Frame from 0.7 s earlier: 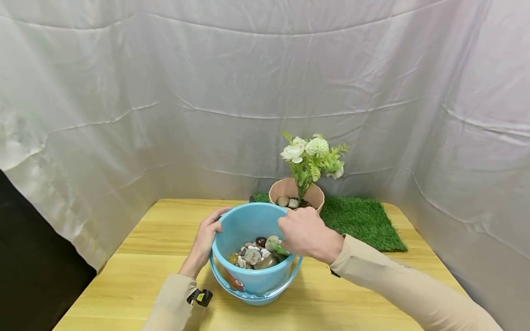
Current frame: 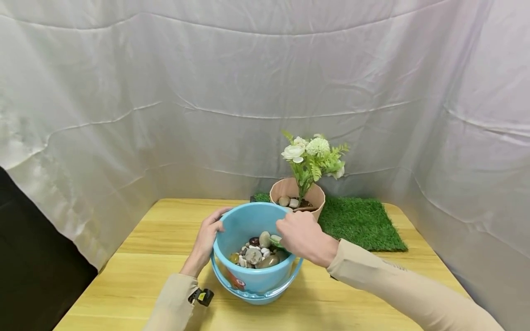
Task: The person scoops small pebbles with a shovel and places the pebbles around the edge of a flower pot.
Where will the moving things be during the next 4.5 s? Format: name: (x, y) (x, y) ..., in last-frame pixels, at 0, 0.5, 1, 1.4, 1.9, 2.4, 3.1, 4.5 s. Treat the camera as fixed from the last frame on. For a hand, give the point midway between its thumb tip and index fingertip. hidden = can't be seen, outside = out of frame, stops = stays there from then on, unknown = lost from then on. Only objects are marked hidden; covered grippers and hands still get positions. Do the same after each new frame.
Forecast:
green shovel with yellow handle: (280, 246) (278, 234) (272, 226) (272, 220) (282, 216) (289, 204) (296, 204) (306, 201)
smooth light gray pebble: (276, 240) (267, 228) (255, 222) (250, 216) (260, 212) (267, 197) (276, 197) (282, 203)
right hand: (286, 237) (294, 238) (292, 227) (292, 221) (304, 218) (312, 208) (319, 208) (322, 203)

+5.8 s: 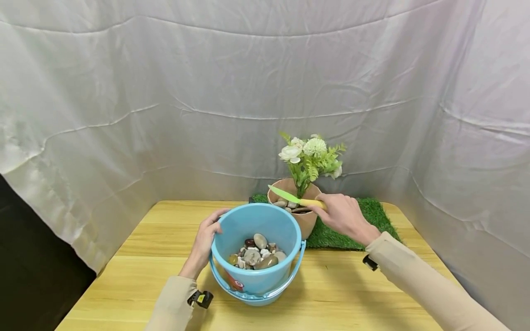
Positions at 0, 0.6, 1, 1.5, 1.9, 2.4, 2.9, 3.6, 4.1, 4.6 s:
green shovel with yellow handle: (295, 200) (280, 207) (277, 223) (272, 231) (272, 242) (272, 246) (271, 246) (275, 242) (273, 233) (267, 227)
oval beige pebble: (260, 241) (260, 241) (260, 241) (260, 241) (260, 241) (260, 241) (260, 241) (265, 235) (258, 227) (244, 222)
right hand: (314, 207) (301, 217) (297, 229) (288, 233) (288, 239) (288, 240) (285, 240) (289, 239) (288, 237) (287, 227)

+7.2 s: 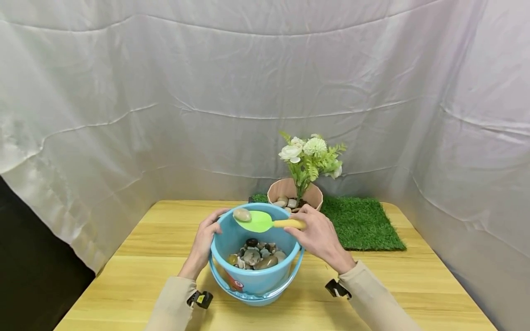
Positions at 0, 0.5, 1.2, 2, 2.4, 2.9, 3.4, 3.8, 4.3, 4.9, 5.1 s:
green shovel with yellow handle: (267, 222) (282, 208) (310, 200) (315, 202) (313, 200) (310, 201) (303, 202) (294, 202) (284, 214) (279, 222) (280, 225)
oval beige pebble: (243, 215) (257, 199) (289, 190) (291, 199) (292, 207) hidden hidden hidden hidden hidden hidden
right hand: (288, 225) (304, 213) (332, 203) (334, 203) (335, 203) (331, 206) (324, 206) (317, 207) (303, 217) (293, 224) (294, 226)

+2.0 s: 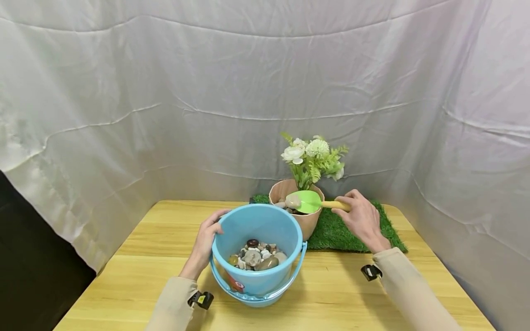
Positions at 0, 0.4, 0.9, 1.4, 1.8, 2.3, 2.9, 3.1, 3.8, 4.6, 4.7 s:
green shovel with yellow handle: (316, 203) (315, 202) (312, 203) (305, 203) (296, 203) (286, 215) (281, 222) (282, 226) (279, 242) (268, 247) (267, 246)
right hand: (336, 205) (337, 205) (333, 207) (326, 208) (319, 208) (305, 218) (295, 225) (296, 228) (294, 237) (280, 241) (279, 241)

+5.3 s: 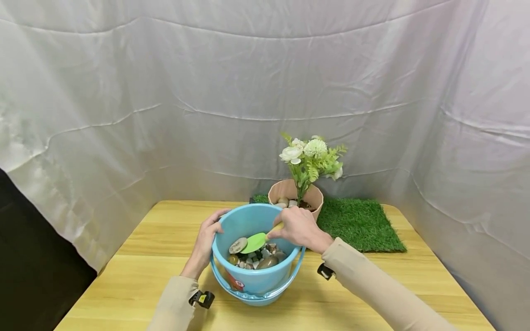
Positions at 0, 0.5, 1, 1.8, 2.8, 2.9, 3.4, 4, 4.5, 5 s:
green shovel with yellow handle: (261, 239) (259, 238) (264, 226) (265, 226) (285, 223) (288, 223) (298, 219) (313, 210) (324, 208) (327, 209)
flat mottled gray pebble: (238, 246) (235, 240) (238, 224) (238, 223) (258, 216) (261, 216) (271, 210) (287, 200) (300, 196) (305, 198)
right hand: (274, 237) (273, 234) (280, 225) (284, 225) (305, 222) (307, 222) (319, 217) (334, 211) (342, 208) (344, 210)

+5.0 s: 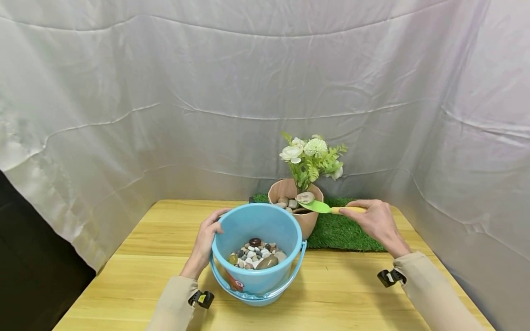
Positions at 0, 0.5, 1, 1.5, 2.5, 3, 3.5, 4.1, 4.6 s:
green shovel with yellow handle: (327, 209) (333, 200) (338, 194) (333, 198) (308, 208) (289, 220) (284, 235) (293, 245) (282, 243)
flat mottled gray pebble: (305, 198) (312, 190) (310, 210) (310, 210) hidden hidden hidden hidden hidden
right hand: (344, 210) (348, 203) (356, 198) (351, 203) (329, 211) (309, 217) (295, 226) (297, 232) (291, 230)

